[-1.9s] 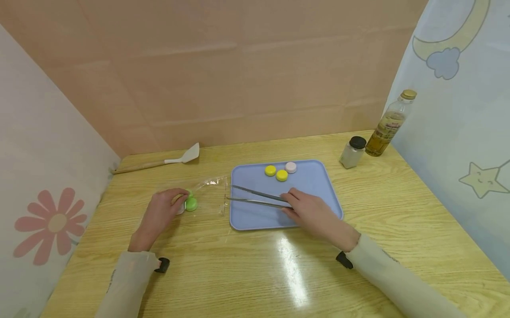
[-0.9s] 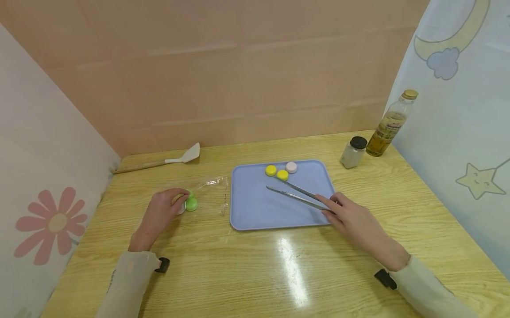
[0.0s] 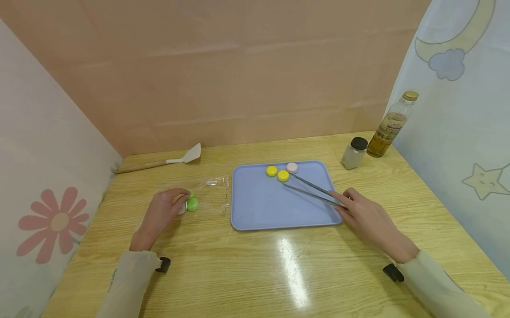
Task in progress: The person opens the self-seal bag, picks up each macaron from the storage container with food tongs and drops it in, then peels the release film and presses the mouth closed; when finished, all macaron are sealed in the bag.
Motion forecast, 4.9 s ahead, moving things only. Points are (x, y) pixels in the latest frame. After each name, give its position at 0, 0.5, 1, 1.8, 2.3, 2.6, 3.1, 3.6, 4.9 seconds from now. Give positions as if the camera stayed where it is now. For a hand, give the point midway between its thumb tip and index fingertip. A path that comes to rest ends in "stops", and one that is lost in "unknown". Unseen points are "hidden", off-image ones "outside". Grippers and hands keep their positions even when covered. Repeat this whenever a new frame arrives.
metal food tongs: (320, 193) (314, 190) (314, 190) (307, 191) (282, 195) (265, 196) (249, 196) (236, 194) (230, 193)
yellow macaron: (283, 176) (283, 176) (283, 176) (272, 177) (247, 186) (230, 189) (214, 191) (202, 190) (197, 191)
right hand: (338, 204) (330, 198) (329, 197) (322, 200) (297, 204) (279, 203) (260, 201) (245, 197) (238, 196)

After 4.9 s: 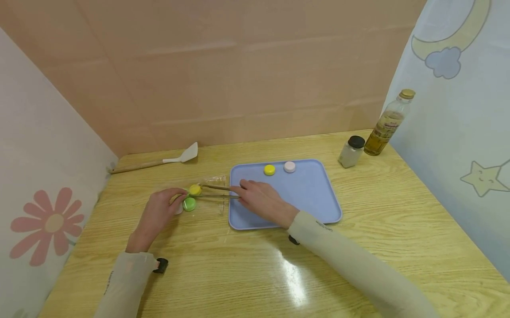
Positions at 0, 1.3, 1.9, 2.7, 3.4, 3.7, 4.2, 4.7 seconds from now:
metal food tongs: (228, 193) (278, 188) (305, 190) (309, 187) (299, 182) (299, 182) (299, 182) (289, 184)
yellow macaron: (269, 170) (269, 170) (269, 170) (269, 170) (269, 170) (269, 170) (268, 170) (256, 173)
right hand: (236, 195) (292, 196) (321, 199) (322, 196) (312, 190) (312, 188) (312, 189) (304, 192)

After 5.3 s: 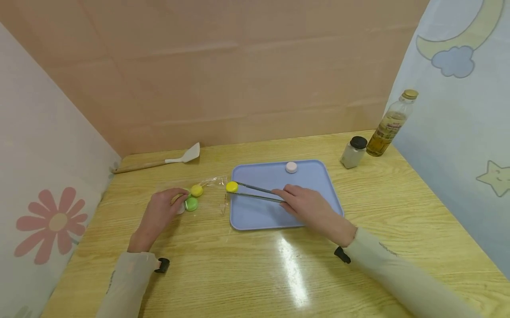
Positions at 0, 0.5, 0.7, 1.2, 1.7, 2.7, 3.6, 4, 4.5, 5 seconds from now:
metal food tongs: (267, 194) (249, 199) (244, 199) (236, 200) (230, 200) (245, 199) (274, 192) (293, 192) (316, 191) (327, 188)
yellow macaron: (232, 186) (214, 194) (210, 196) (202, 197) (198, 198) stops
right hand: (280, 201) (260, 203) (255, 204) (245, 204) (239, 204) (256, 204) (289, 200) (310, 201) (333, 201) (345, 199)

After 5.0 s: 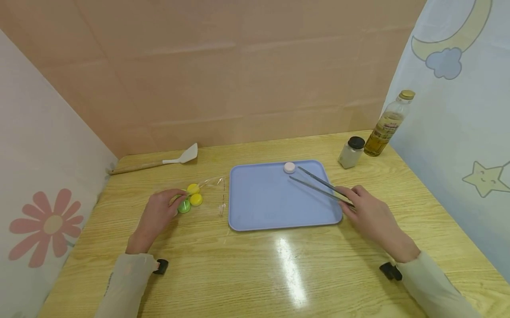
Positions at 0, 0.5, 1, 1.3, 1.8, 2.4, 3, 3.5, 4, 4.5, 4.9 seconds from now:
metal food tongs: (325, 188) (321, 183) (320, 182) (316, 183) (309, 184) (275, 196) (252, 202) (238, 206) (229, 208) (227, 207) (237, 205)
pale pink macaron: (289, 167) (289, 167) (289, 167) (285, 168) (276, 169) (240, 186) (216, 198) (203, 206) (193, 210) stops
right hand: (343, 199) (337, 193) (334, 191) unknown

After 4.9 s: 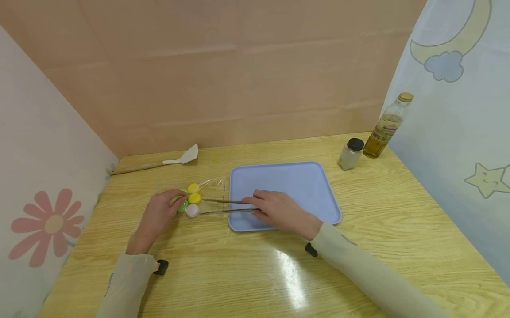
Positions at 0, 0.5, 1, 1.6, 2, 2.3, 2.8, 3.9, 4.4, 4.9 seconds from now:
metal food tongs: (237, 206) (268, 198) (313, 191) (362, 195) (376, 201) (377, 203) (378, 209) (380, 217) stops
left hand: (187, 199) (187, 200) (187, 200) (188, 200) (188, 199) (188, 199) (187, 200) (191, 206) (194, 201) (200, 184)
right hand: (250, 209) (282, 204) (328, 201) (377, 207) (390, 213) (391, 217) (391, 222) (334, 222) (277, 241) (235, 249)

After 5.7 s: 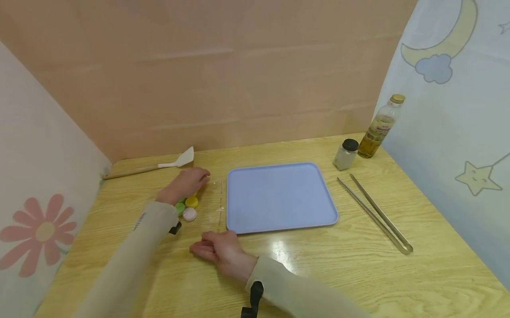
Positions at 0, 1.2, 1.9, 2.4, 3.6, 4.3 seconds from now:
clear self-seal bag: (197, 207) (195, 204) (190, 201) (187, 204) (237, 218) (259, 218)
yellow macaron: (191, 191) (191, 191) (182, 195) (172, 212) (222, 251) (241, 252)
yellow macaron: (192, 201) (192, 201) (189, 196) (177, 213) (231, 244) (250, 243)
pale pink macaron: (190, 214) (190, 214) (199, 209) (204, 212) (265, 238) (281, 237)
left hand: (211, 178) (201, 176) (176, 166) (151, 169) (189, 206) (225, 198)
right hand: (203, 238) (200, 232) (215, 219) (222, 210) (283, 202) (301, 202)

